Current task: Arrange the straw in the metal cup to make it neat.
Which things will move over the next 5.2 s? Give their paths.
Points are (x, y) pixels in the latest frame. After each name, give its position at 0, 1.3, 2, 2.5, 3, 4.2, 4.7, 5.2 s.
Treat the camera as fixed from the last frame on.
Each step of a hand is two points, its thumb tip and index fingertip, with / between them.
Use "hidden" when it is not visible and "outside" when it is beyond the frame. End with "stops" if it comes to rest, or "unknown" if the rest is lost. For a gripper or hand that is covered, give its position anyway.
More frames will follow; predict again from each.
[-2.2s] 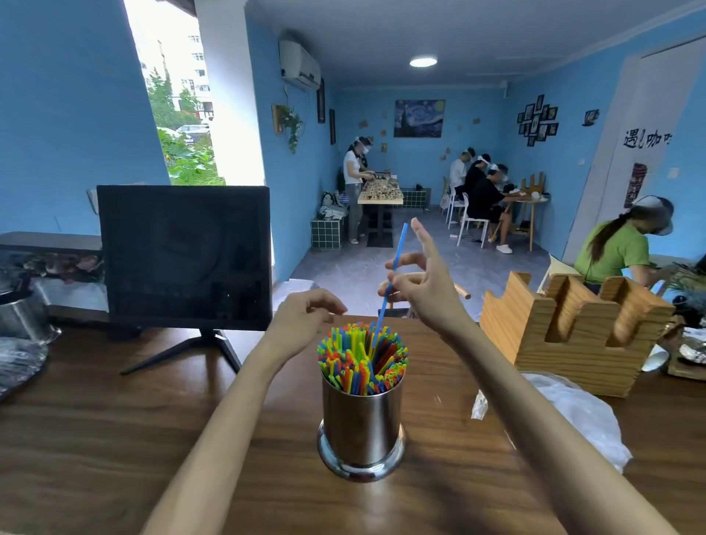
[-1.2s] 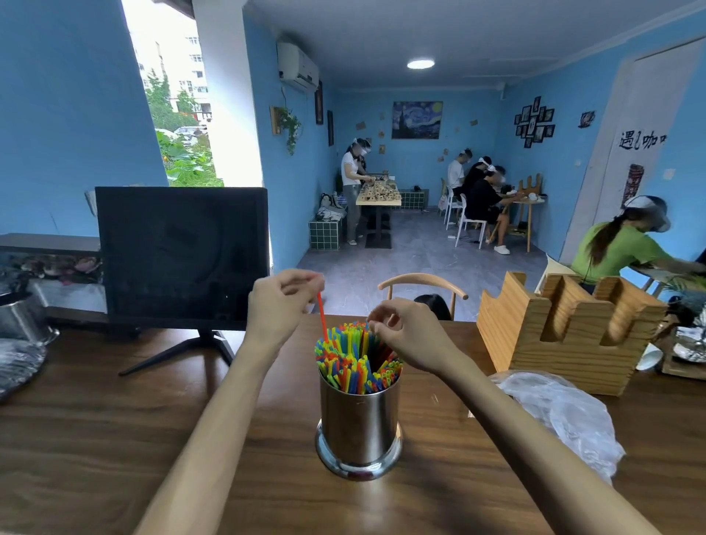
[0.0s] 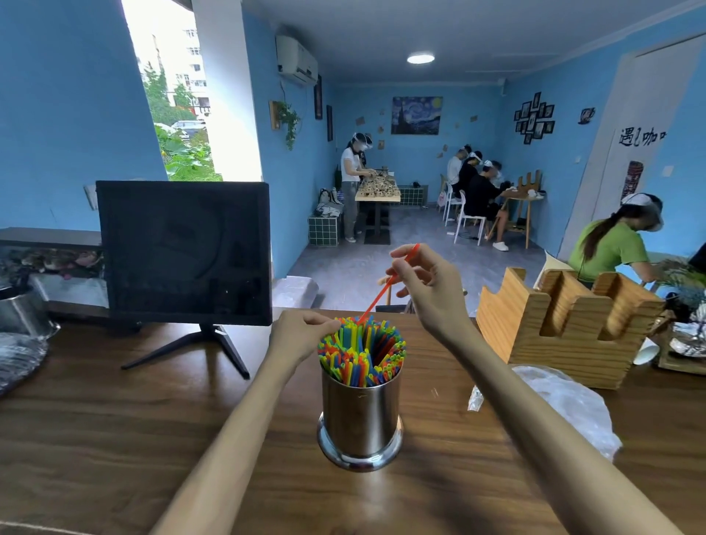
yellow straw: hidden hidden hidden (352, 286) (384, 285) hidden hidden hidden
blue straw: hidden hidden hidden hidden hidden (337, 314) (378, 278) (397, 269)
left hand: (337, 318)/(334, 323) (339, 296)/(342, 291) (334, 312)/(336, 316) (350, 254)/(356, 255) (359, 322)/(364, 322) (337, 275)/(342, 282) (364, 280)/(371, 281) (367, 343)/(376, 330)
right hand: (398, 262)/(393, 259) (420, 246)/(415, 238) (358, 330)/(357, 329) (380, 266)/(357, 290) (384, 266)/(402, 224) (363, 322)/(363, 324) (388, 267)/(366, 285) (397, 253)/(408, 227)

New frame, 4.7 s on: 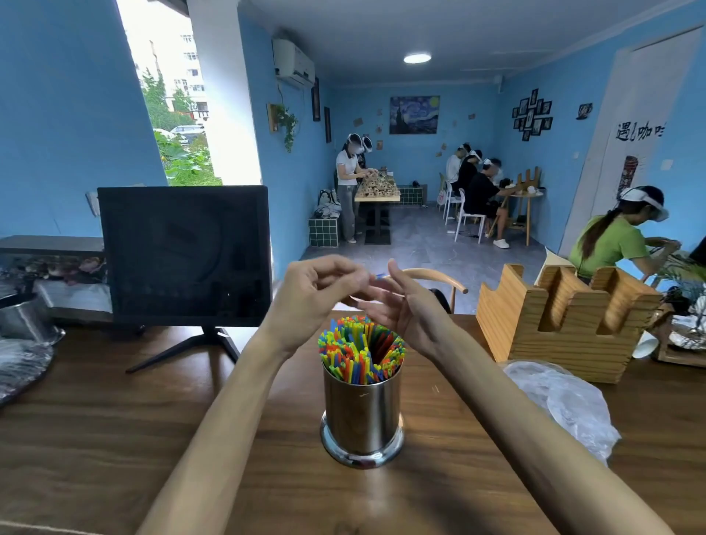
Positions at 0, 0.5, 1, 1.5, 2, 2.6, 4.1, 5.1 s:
blue straw: (375, 277) (394, 268) hidden hidden hidden hidden hidden hidden
blue straw: hidden hidden hidden hidden hidden (336, 318) (329, 295) (297, 243)
yellow straw: hidden hidden hidden hidden hidden hidden (343, 322) (347, 291)
left hand: (361, 279)/(368, 280) (366, 341)/(374, 328) (329, 318)/(328, 320) (340, 321)/(343, 316) (341, 323)/(340, 322) (337, 296)/(343, 288) (331, 260)/(329, 241) (250, 207)/(237, 202)
right hand: (385, 266)/(364, 284) (393, 252)/(404, 226) (369, 311)/(374, 305) (365, 327)/(367, 325) (364, 327)/(366, 325) (364, 326)/(365, 324) (342, 314)/(343, 314) (350, 263)/(353, 241)

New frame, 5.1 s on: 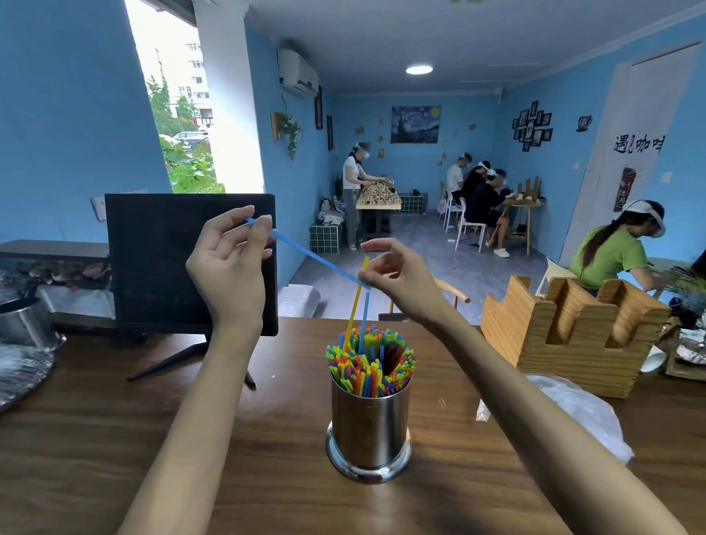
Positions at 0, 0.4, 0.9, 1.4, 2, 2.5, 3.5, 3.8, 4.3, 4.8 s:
blue straw: (309, 254) (338, 231) (383, 255) (376, 257) (369, 250) (386, 269) hidden hidden hidden hidden
yellow straw: (356, 302) (367, 271) (324, 275) (353, 281) (364, 279) (385, 304) hidden hidden hidden hidden
pair of yellow and orange-red straws: hidden hidden hidden hidden hidden hidden hidden (358, 330) (347, 293) (352, 293)
left hand: (263, 218)/(250, 213) (284, 250)/(276, 267) (346, 295)/(351, 289) (356, 304)/(360, 299) (363, 308)/(368, 297) (378, 322)/(384, 315) (366, 368)/(362, 353) (360, 302)/(361, 284) (312, 253)/(306, 240) (317, 257)/(308, 244)
right hand: (360, 274)/(363, 252) (397, 249)/(404, 252) (364, 315)/(368, 296) (359, 307)/(371, 333) (373, 290)/(374, 291) (370, 282)/(394, 214) (369, 328)/(372, 343) (370, 323)/(369, 337) (385, 321)/(382, 324) (387, 329)/(386, 324)

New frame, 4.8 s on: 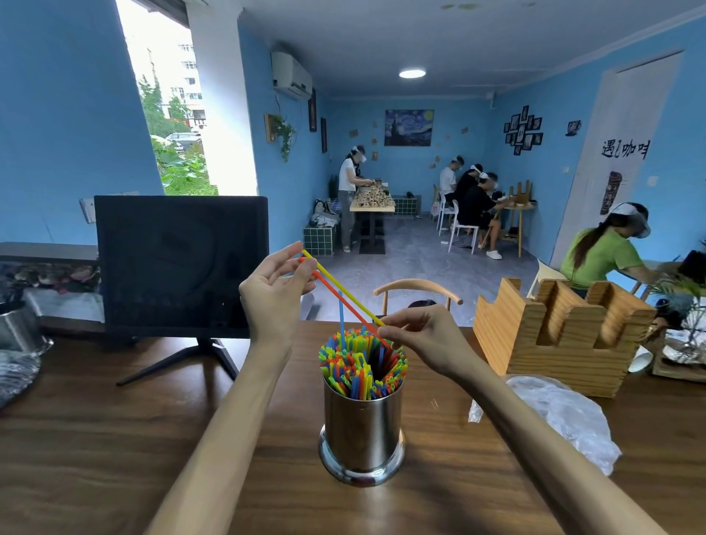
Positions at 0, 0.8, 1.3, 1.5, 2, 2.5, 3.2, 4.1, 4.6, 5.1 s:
pair of yellow and orange-red straws: (344, 296) (363, 275) (378, 272) (394, 268) (379, 327) hidden hidden hidden hidden hidden
pair of red and blue straws: hidden hidden hidden hidden hidden hidden (354, 327) (373, 284) (368, 308) (392, 320)
left hand: (309, 260)/(301, 247) (314, 283)/(305, 279) (329, 306)/(322, 303) (327, 310)/(327, 304) (352, 321)/(350, 302) (337, 304)/(342, 314) (357, 313)/(351, 324) (374, 347)/(371, 319) (356, 322)/(359, 322) (359, 323)/(354, 322)
right hand: (379, 331)/(379, 326) (403, 263)/(412, 268) (395, 249)/(386, 255) (403, 242)/(396, 250) (365, 327)/(371, 305) (364, 299)/(361, 312) (370, 306)/(366, 319) (360, 279)/(351, 290) (356, 329)/(357, 310) (362, 320)/(369, 310)

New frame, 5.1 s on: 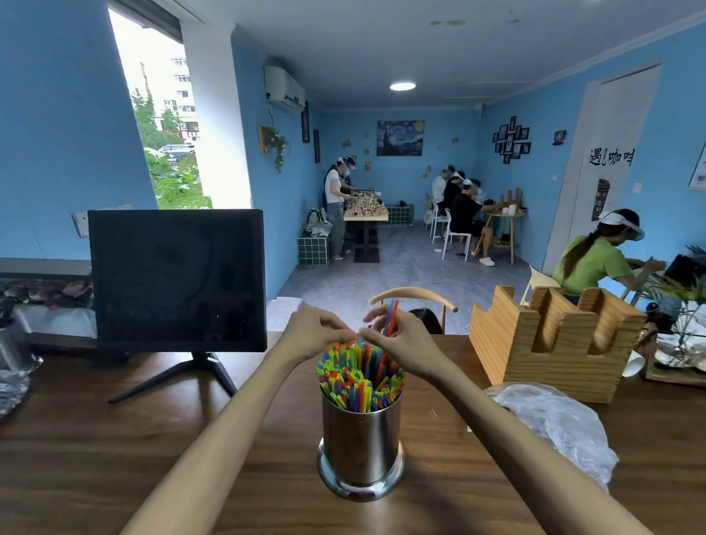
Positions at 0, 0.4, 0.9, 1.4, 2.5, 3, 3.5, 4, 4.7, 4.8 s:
green straw: hidden hidden hidden (346, 337) (348, 309) (335, 298) (343, 313) (335, 289) (384, 319) (379, 328)
orange-red straw: hidden hidden hidden (349, 333) (351, 307) (370, 289) (347, 302) (337, 286) (382, 317) (376, 326)
left hand: (356, 334)/(352, 334) (356, 328)/(354, 328) (353, 322)/(356, 323) (352, 303)/(356, 303) (347, 276)/(345, 252) (330, 257)/(323, 234) (333, 265)/(328, 247) (321, 276)/(312, 264) (344, 322)/(353, 314) (351, 326)/(361, 315)
right hand: (359, 331)/(366, 321) (354, 325)/(362, 301) (364, 333)/(366, 351) (353, 325)/(351, 322) (345, 324)/(348, 320) (366, 295)/(358, 288) (355, 304)/(339, 282) (370, 304)/(369, 290) (374, 298)/(378, 263) (364, 322)/(366, 287)

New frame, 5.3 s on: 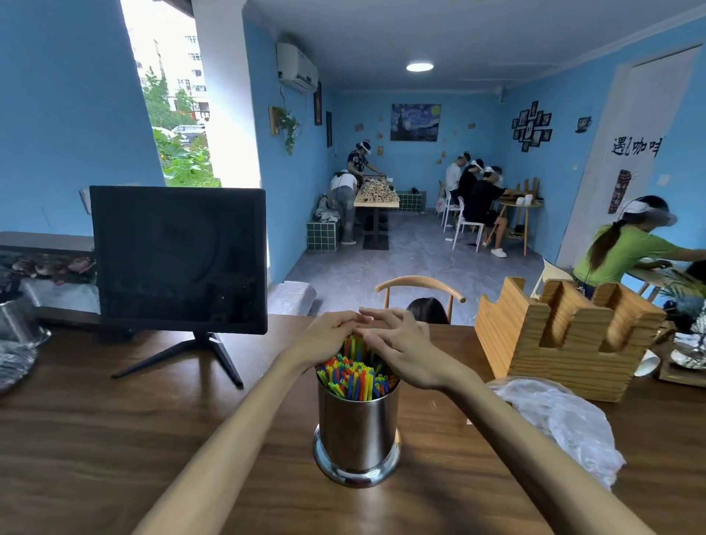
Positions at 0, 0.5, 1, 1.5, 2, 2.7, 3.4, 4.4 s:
yellow straw: hidden hidden hidden (386, 273) (338, 282) hidden hidden hidden
pair of blue straws: hidden hidden hidden hidden hidden hidden (353, 267) (365, 315)
left hand: (355, 318)/(370, 321) (354, 319)/(369, 323) (352, 316)/(365, 317) (368, 303)/(378, 314) (324, 250)/(309, 229) (360, 352)/(361, 343) (322, 269)/(351, 291) (371, 322)/(372, 282)
right hand: (367, 333)/(350, 327) (364, 319)/(370, 325) (362, 319)/(366, 325) (407, 218)/(404, 230) (374, 340)/(377, 339) (379, 323)/(386, 336) (390, 245)/(384, 242) (386, 327)/(386, 332)

